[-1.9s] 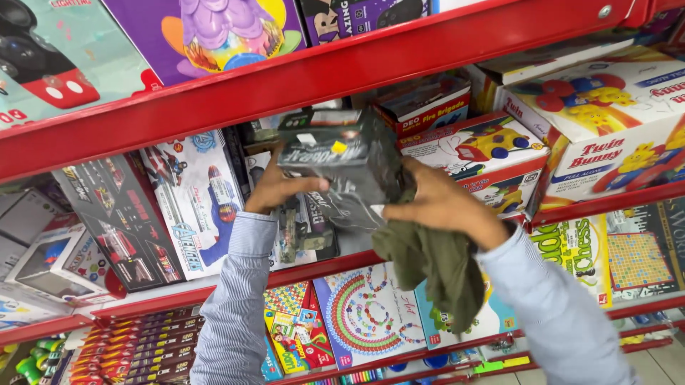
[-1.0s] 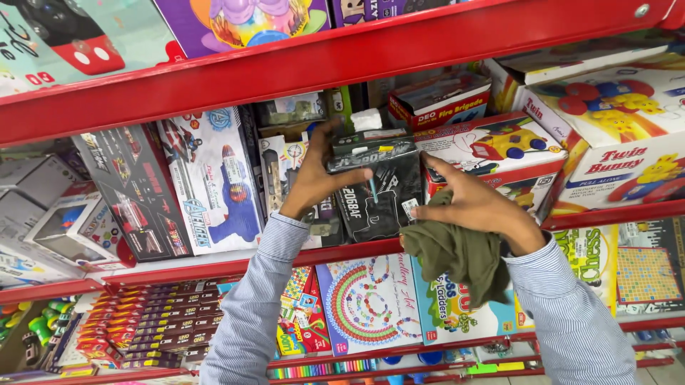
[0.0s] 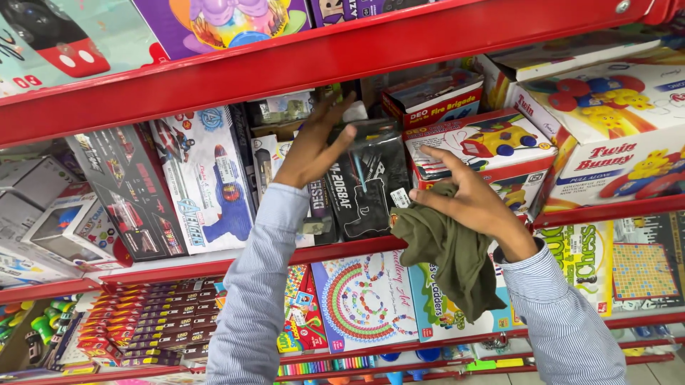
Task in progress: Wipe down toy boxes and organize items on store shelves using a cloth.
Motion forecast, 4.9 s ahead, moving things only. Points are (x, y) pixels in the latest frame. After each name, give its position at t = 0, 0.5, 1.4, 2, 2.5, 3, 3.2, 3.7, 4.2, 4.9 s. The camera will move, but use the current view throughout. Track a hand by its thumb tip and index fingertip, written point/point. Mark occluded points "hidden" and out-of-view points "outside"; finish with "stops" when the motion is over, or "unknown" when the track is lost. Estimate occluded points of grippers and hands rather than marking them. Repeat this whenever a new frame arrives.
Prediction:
olive green cloth: (447, 246) (450, 243) (490, 184) (466, 188) (479, 189) (575, 181) (545, 185) (544, 195) (537, 183) (540, 184)
red Fire Brigade toy box: (433, 97) (433, 97) (433, 97) (433, 97) (433, 97) (433, 97) (459, 94) (449, 102) (483, 92) (491, 96)
left hand: (354, 132)/(351, 97) (366, 116)/(359, 119) (369, 150)/(362, 117) (427, 185)/(415, 161) (426, 191)/(413, 165) (439, 140)/(428, 134) (448, 115)/(440, 80) (441, 129)/(425, 72) (473, 113)/(463, 75) (476, 123)/(473, 100)
right hand: (416, 196)/(422, 148) (425, 189)/(427, 148) (543, 146)/(544, 117) (453, 147)/(454, 119) (496, 175)/(503, 142) (591, 195)/(614, 169) (546, 210)/(555, 174) (538, 214)/(548, 177) (538, 199)/(546, 167) (539, 202)/(548, 168)

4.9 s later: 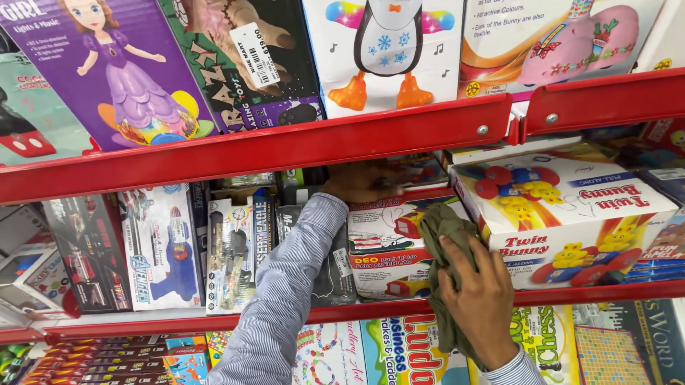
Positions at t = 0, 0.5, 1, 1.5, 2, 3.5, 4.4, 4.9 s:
olive green cloth: (443, 251) (444, 252) (433, 263) (418, 229) (302, 259) (291, 272) outside outside
red Fire Brigade toy box: (415, 173) (373, 187) stops
Desert Eagle toy gun box: (238, 251) (238, 251) (238, 251) (238, 251) (238, 251) (247, 249) (238, 302) (194, 345)
blue toy gun: hidden hidden hidden hidden hidden hidden (255, 318) (255, 356)
left hand: (402, 195)/(404, 176) (399, 191)/(403, 178) (380, 244)/(373, 238) (365, 256)/(359, 238) (244, 304)/(236, 292) (230, 305)/(228, 295) (221, 313)/(210, 288) (165, 350)/(151, 322)
right hand: (446, 269)/(446, 238) (448, 269)/(446, 238) (409, 175)/(411, 158) (384, 190)/(375, 175) (272, 196)/(258, 179) (262, 216)/(264, 202) (242, 335)/(243, 313) (264, 376)/(274, 342)

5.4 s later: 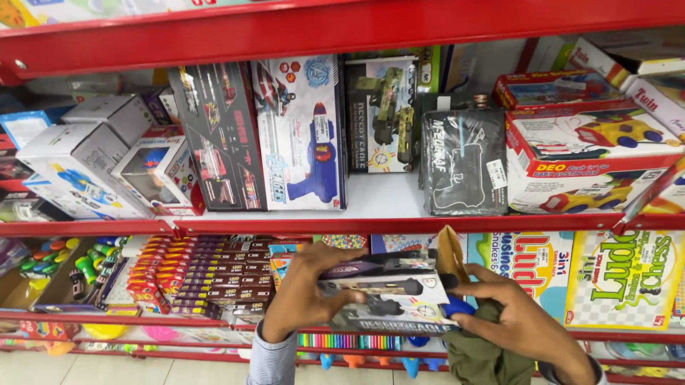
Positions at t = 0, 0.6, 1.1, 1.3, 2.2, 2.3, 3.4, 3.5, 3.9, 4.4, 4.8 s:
olive green cloth: (484, 355) (439, 342) (405, 330) (400, 328) (400, 345) (400, 348) (438, 342) (437, 341) (442, 339) (463, 352) (476, 348)
Desert Eagle toy gun box: (387, 297) (373, 312) (353, 317) (354, 311) (321, 313) (314, 315) (273, 324) (273, 322) (270, 317) (274, 317) (278, 320)
blue toy gun: (458, 307) hidden hidden hidden (367, 309) (363, 313) (394, 302) (400, 300) (415, 294) (428, 294) (430, 299)
left hand: (365, 301)/(363, 249) (344, 318)/(344, 278) (325, 332)/(325, 293) (343, 322)/(340, 284) (336, 358)/(326, 283) (326, 367)/(321, 285) (297, 360)/(273, 291) (299, 355)/(274, 290) (301, 347)/(266, 293) (311, 349)/(262, 291) (316, 354)/(267, 293)
right hand: (458, 322)/(455, 293) (425, 318)/(422, 292) (397, 311)/(389, 291) (391, 305)/(384, 284) (371, 300)/(367, 293) (367, 300)/(363, 291) (419, 305)/(420, 297) (422, 303)/(422, 292) (436, 302)/(438, 289) (456, 297)/(451, 298) (455, 299)/(446, 300)

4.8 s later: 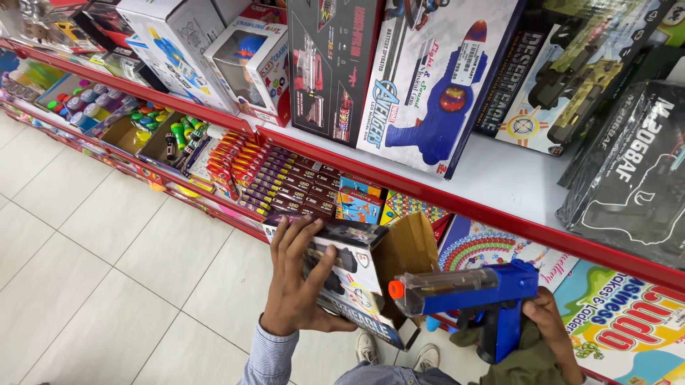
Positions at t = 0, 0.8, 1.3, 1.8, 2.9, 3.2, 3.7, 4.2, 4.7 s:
olive green cloth: (524, 361) (518, 370) (539, 375) (505, 370) (489, 364) (471, 352) (461, 352) (437, 319) (424, 315)
Desert Eagle toy gun box: (337, 276) (335, 278) (341, 269) (371, 276) (377, 277) (376, 271) (381, 276) (358, 285) (335, 292)
blue toy gun: (492, 291) (495, 313) (495, 293) (459, 290) (453, 295) (453, 284) (446, 279) (424, 269) (388, 279)
left hand: (365, 322)/(334, 247) (364, 330)/(334, 258) (363, 314)/(341, 243) (392, 328)/(393, 257) (398, 325)/(389, 247) (400, 321)/(385, 243) (405, 327)/(387, 244) (391, 326)/(350, 246) (374, 337)/(317, 258)
right hand: (525, 305)/(511, 300) (532, 329)/(522, 321) (539, 321)/(532, 309) (488, 314)/(488, 295) (441, 310)/(456, 294) (459, 299)/(466, 287) (454, 293)/(458, 273) (444, 287)/(437, 262) (413, 279)/(412, 262)

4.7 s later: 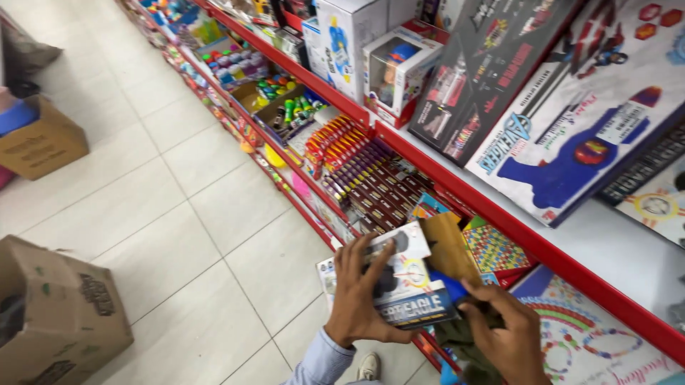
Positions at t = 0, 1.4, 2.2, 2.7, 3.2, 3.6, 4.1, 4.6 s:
olive green cloth: (466, 342) (558, 298) (452, 258) (541, 294) (503, 327) (476, 351) (568, 322) outside
Desert Eagle toy gun box: (394, 280) (409, 288) (375, 283) (406, 290) (463, 300) (451, 272) (476, 302) (511, 362)
blue toy gun: (449, 289) (473, 308) (465, 304) (460, 301) (516, 319) (508, 276) (562, 273) (615, 327)
left hand: (415, 337)/(391, 243) (426, 344)/(410, 256) (412, 304)/(395, 250) (422, 347)/(373, 242) (472, 371)/(433, 247) (480, 339)/(426, 226) (421, 280)/(428, 270) (456, 342)/(461, 330)
right hand: (466, 304)/(470, 289) (481, 363)/(505, 337) (447, 290)/(434, 275) (535, 282)/(546, 259) unknown

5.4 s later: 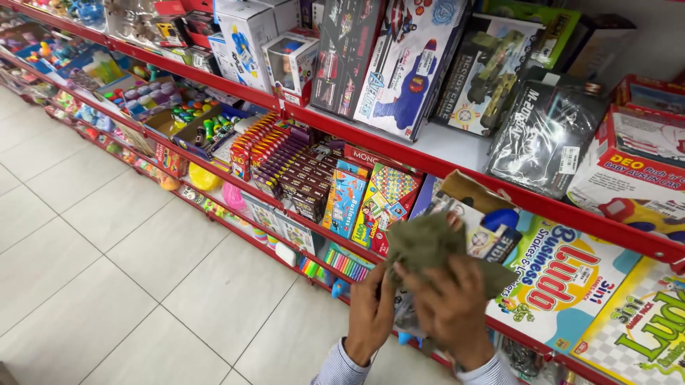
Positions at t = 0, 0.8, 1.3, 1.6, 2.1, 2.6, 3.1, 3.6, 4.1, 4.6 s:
olive green cloth: (433, 248) (441, 324) (407, 275) (451, 222) (455, 180) (462, 160) (457, 159) (458, 155) (465, 152) (408, 158)
Desert Eagle toy gun box: (460, 235) (426, 227) (435, 166) (431, 95) (458, 102) (458, 100) (458, 92) (461, 86) stops
blue toy gun: (500, 219) (458, 158) (464, 97) (470, 28) (506, 60) (500, 52) (495, 43) (498, 36) stops
left hand: (389, 272)/(397, 260) (359, 244)/(384, 244) (395, 192)/(390, 180) (395, 122)/(391, 114) (423, 123)/(417, 109) (418, 130)/(425, 99) (429, 138)/(435, 131) (425, 136)/(427, 132) (369, 107)/(353, 93) (350, 114)/(348, 107)
right hand: (424, 288)/(407, 264) (480, 286)/(479, 262) (440, 245)/(439, 236) (466, 210)/(490, 206) (459, 176)/(475, 170) (465, 153)/(478, 131) (462, 155)/(476, 141) (463, 156)/(477, 140) (465, 146)/(484, 132) (405, 126)/(420, 125)

